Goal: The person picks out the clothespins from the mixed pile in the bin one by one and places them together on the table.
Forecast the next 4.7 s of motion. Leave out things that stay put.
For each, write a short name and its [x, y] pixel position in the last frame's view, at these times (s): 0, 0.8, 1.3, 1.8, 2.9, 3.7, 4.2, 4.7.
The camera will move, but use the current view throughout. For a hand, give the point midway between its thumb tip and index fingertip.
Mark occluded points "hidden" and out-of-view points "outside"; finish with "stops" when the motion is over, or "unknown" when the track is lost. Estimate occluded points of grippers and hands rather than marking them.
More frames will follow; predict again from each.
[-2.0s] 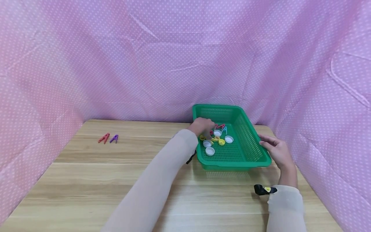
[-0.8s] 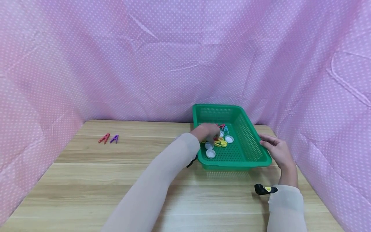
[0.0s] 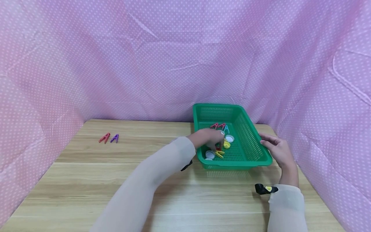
red clothespin: [219, 148] [217, 148] [218, 147] [221, 139] [203, 114] [175, 108] [154, 112] [142, 117]
left hand: [218, 152] [215, 150] [216, 149] [219, 142] [199, 116] [171, 111] [151, 115] [139, 121]

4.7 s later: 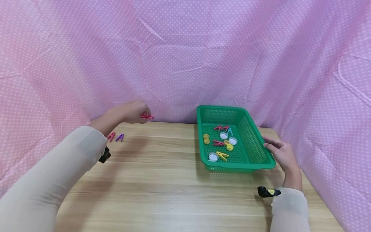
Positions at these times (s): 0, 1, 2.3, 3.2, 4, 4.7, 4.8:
red clothespin: [147, 117] [136, 127] [131, 137] [130, 137] hidden hidden hidden
left hand: [145, 121] [135, 130] [130, 141] [128, 143] [136, 134] [167, 127] [171, 127]

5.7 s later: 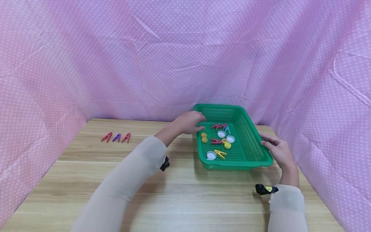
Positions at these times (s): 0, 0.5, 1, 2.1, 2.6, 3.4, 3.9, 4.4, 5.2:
red clothespin: [216, 142] [216, 142] hidden [220, 142] [220, 142] [222, 139] [223, 136] [223, 132] [207, 127]
left hand: [204, 126] [219, 134] [222, 141] [220, 146] [218, 146] [220, 144] [222, 139] [222, 135] [205, 129]

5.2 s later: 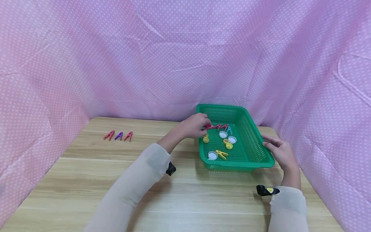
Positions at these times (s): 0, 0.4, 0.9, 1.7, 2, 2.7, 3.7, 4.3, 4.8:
red clothespin: [209, 127] [194, 126] [178, 128] [156, 130] [150, 131] [142, 131] [140, 135] stops
left hand: [208, 129] [193, 127] [176, 128] [154, 131] [148, 131] [140, 132] [140, 140] stops

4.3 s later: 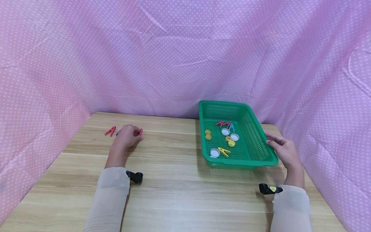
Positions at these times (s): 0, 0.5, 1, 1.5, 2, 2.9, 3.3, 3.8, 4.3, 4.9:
left hand: [139, 137] [139, 137] [143, 131] [156, 126] [175, 126] [211, 134] [218, 140] [226, 146] [227, 149] [227, 153]

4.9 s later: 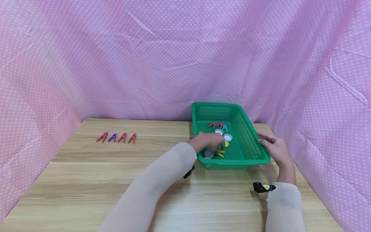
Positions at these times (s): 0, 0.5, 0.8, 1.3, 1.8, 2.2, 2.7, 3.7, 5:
yellow clothespin: [220, 153] [220, 152] [219, 153] [219, 148] [220, 148] [222, 148] [221, 149] [227, 141] [217, 129]
left hand: [221, 154] [221, 152] [222, 149] [222, 153] [221, 153] [222, 151] [220, 151] [228, 144] [217, 131]

